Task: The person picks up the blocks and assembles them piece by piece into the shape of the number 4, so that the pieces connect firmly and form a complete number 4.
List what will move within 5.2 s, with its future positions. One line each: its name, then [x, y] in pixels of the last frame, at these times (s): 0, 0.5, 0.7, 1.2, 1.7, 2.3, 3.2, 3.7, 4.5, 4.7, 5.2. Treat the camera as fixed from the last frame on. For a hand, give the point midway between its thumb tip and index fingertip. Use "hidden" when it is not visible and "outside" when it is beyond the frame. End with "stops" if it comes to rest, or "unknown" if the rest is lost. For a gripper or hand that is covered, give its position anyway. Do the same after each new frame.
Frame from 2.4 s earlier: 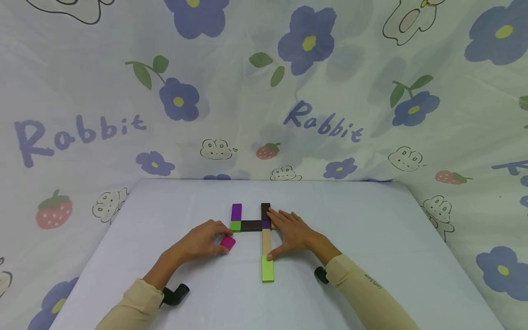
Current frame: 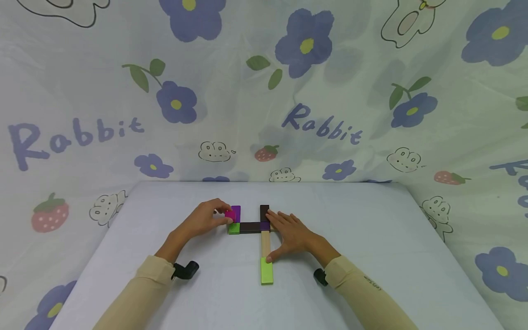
small magenta square block: [230, 215] [237, 200] stops
left hand: [221, 218] [228, 202] [227, 201] [227, 201] [227, 203] [227, 204] [227, 201] [227, 201] stops

